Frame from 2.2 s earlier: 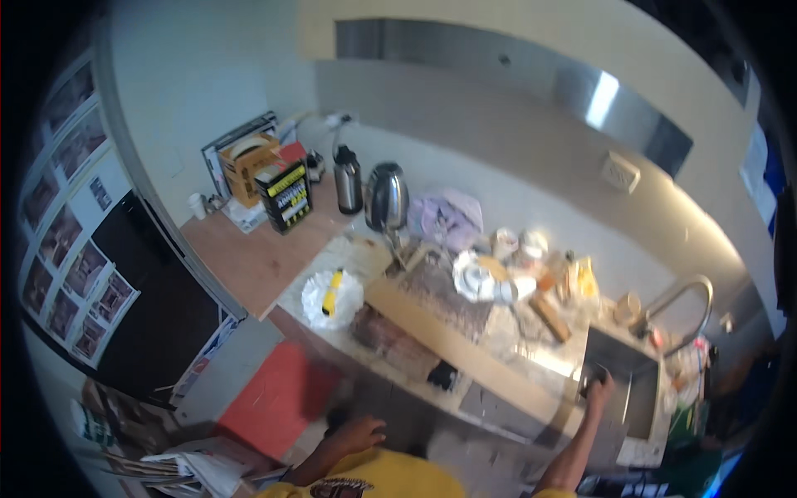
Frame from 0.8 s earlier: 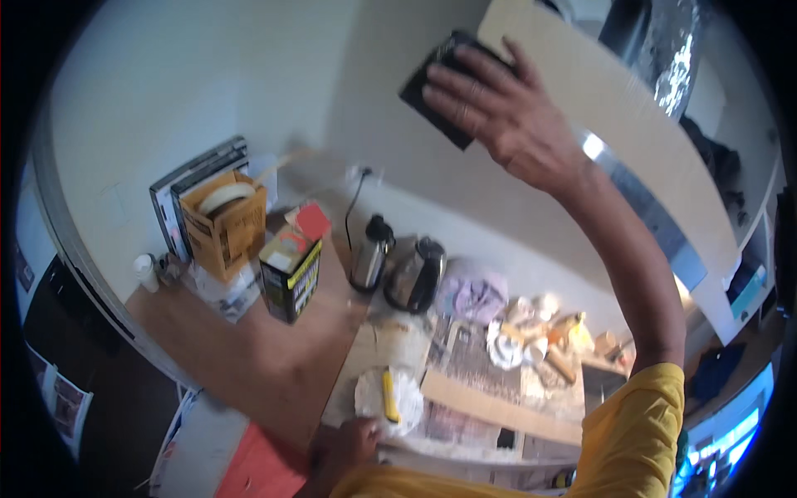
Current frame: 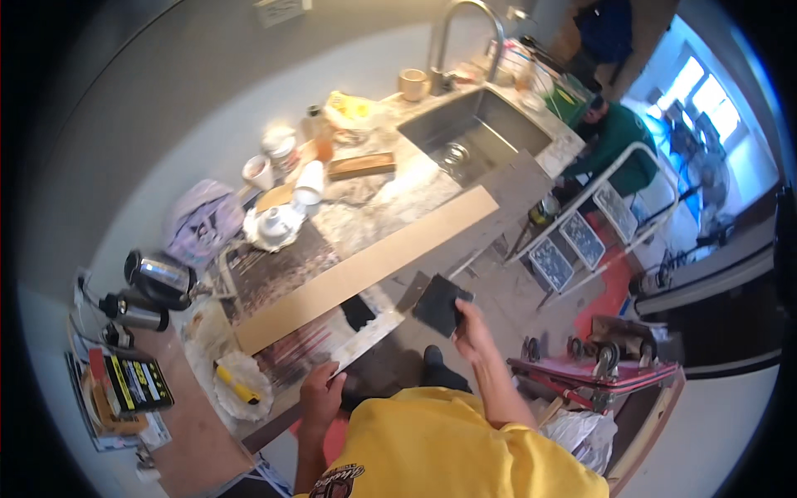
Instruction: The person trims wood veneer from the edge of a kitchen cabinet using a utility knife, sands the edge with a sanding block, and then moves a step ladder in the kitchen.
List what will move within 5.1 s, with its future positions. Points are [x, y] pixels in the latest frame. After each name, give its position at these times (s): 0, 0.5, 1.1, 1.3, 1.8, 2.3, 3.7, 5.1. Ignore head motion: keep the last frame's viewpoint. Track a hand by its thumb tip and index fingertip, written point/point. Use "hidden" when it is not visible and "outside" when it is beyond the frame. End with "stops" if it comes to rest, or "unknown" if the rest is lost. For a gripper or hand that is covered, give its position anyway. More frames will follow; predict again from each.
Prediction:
black sandpaper sheet: [441, 305] [546, 157] [561, 130] [561, 130] [561, 130] [561, 130] [561, 130] hidden
dark sanding block: hidden [575, 85] [575, 85] [575, 85] [568, 88] [572, 221] [245, 400] hidden
left hand: [346, 377]/[339, 366] [429, 339]/[422, 326] [537, 251]/[536, 242] [576, 177]/[577, 169] [562, 103]/[572, 85] [573, 215]/[566, 216] unknown
right hand: [456, 297]/[447, 297] [565, 149]/[554, 149] [531, 321]/[528, 325] [545, 335]/[544, 337] [565, 335]/[563, 341] [573, 231]/[572, 215] [248, 399]/[240, 353] unknown

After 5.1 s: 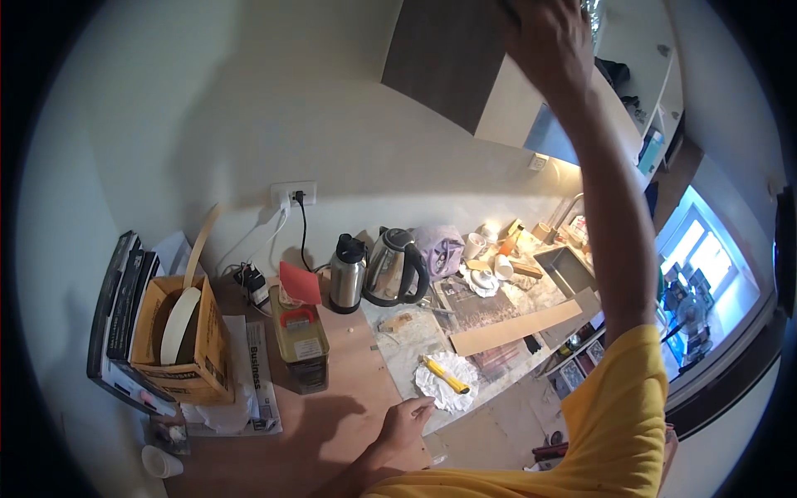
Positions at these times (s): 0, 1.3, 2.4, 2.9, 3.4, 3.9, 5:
dark sanding block: [511, 12] [512, 6] [514, 5] [506, 12] [461, 84] [439, 134] [509, 30]
left hand: [431, 410]/[429, 401] [440, 413]/[438, 405] [440, 425]/[440, 416] [430, 425]/[429, 418] [444, 418]/[443, 409] [430, 417]/[430, 407] [450, 427]/[449, 417]
right hand: [506, 25]/outside [509, 38]/[490, 11] [501, 46]/[489, 17] [502, 33]/[496, 11] [482, 84]/[468, 60] [456, 137]/[435, 115] [503, 62]/[488, 36]

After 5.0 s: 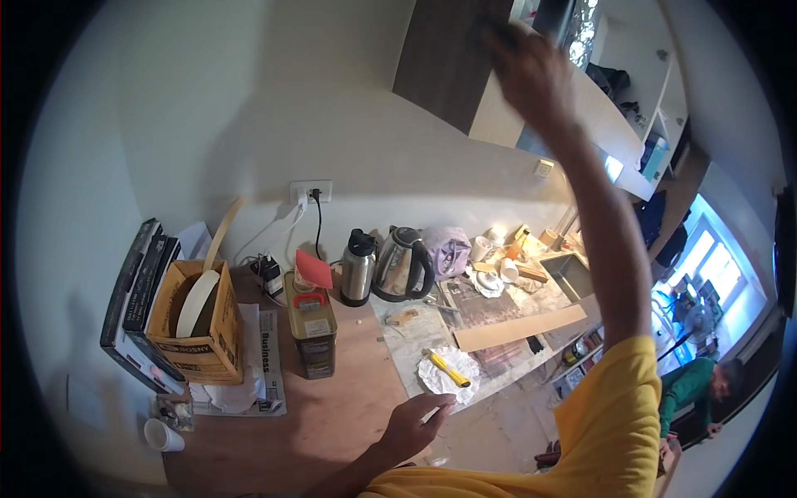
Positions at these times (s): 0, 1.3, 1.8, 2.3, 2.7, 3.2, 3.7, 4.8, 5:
dark sanding block: [503, 41] [492, 347] [468, 293] stops
yellow utility knife: [448, 369] [448, 369] [448, 369] [441, 370] [450, 360] [472, 358] [461, 382] [492, 363] [511, 324]
right hand: [495, 70]/[481, 48] [493, 351]/[489, 338] [452, 316]/[450, 300] [428, 377]/[427, 361] [434, 357]/[431, 359] [457, 355]/[449, 357] [453, 385]/[441, 385] [484, 354]/[476, 360] [501, 315]/[494, 320]

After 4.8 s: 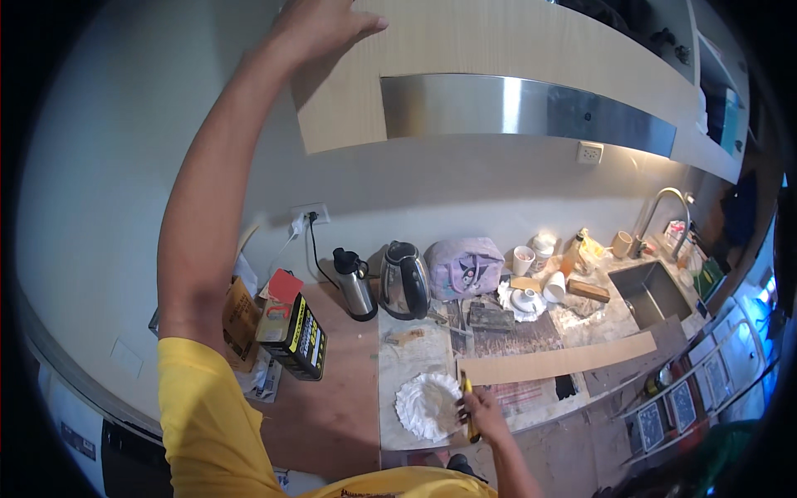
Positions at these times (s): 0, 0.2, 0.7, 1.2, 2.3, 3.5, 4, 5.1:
yellow utility knife: [470, 407] [478, 369] [451, 280] [400, 298] [399, 208] [403, 203] [405, 207] [381, 208]
left hand: [384, 19]/outside [377, 43]/outside [356, 137]/[365, 90] [335, 135]/[350, 98] [312, 122]/[288, 126] [360, 143]/[315, 116] [355, 139]/[312, 119] [349, 131]/[311, 126]
right hand: [467, 394]/[460, 398] [472, 354]/[468, 358] [448, 258]/[437, 257] [393, 274]/[374, 274] [385, 165]/[354, 168] [386, 155]/[363, 158] [389, 159]/[365, 165] [385, 178]/[360, 181]

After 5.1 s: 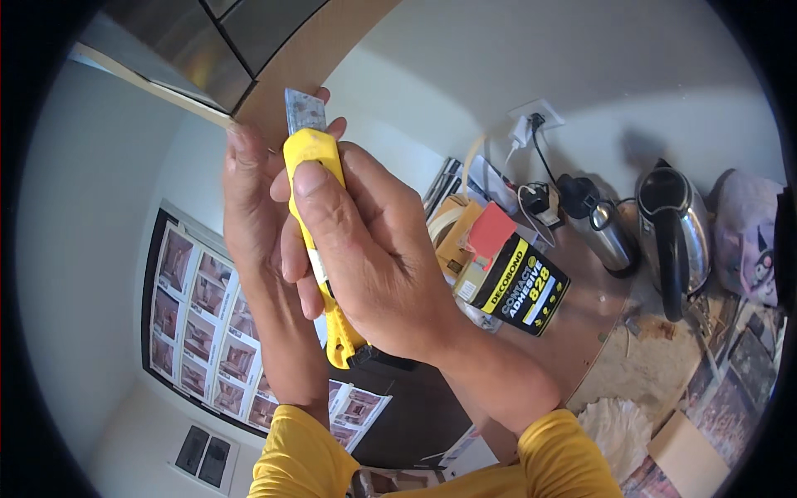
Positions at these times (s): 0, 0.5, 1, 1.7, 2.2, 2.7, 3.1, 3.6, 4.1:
yellow utility knife: [325, 247] [302, 247] [270, 271] [228, 272] [190, 226] [260, 295] [250, 274] [228, 249] [199, 234]
left hand: [230, 132]/[284, 96] [242, 128]/[274, 96] [241, 129]/[274, 84] [256, 122]/[281, 93] [257, 132]/[277, 109] [291, 91]/[297, 81] [295, 87]/[291, 82] [264, 106]/[268, 86] [260, 130]/[265, 110]
right hand: [306, 170]/[280, 201] [270, 183]/[266, 209] [246, 162]/[227, 211] [225, 147]/[207, 176] [219, 128]/[190, 157] [266, 195]/[238, 212] [236, 165]/[219, 196] [223, 142]/[209, 164] [218, 135]/[198, 158]

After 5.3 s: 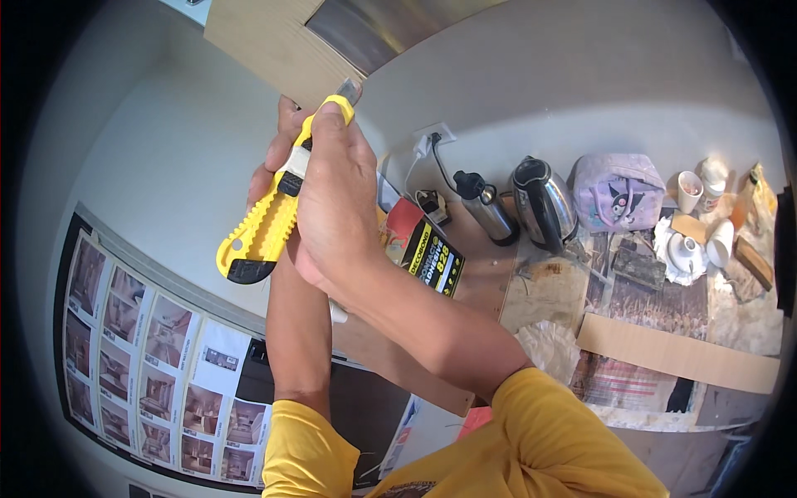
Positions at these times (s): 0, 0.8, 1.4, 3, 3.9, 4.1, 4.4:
yellow utility knife: [284, 187] [306, 167] [264, 137] [270, 133] outside outside outside
left hand: [325, 109]/[312, 104] [332, 107]/[327, 102] [323, 94]/[323, 91] [335, 93]/[314, 92] [437, 146]/[428, 130] [620, 325]/[622, 311] outside
right hand: [337, 104]/[294, 112] [345, 97]/[315, 110] [330, 82]/[302, 87] [327, 81]/[302, 82] [633, 486]/[626, 487] outside unknown

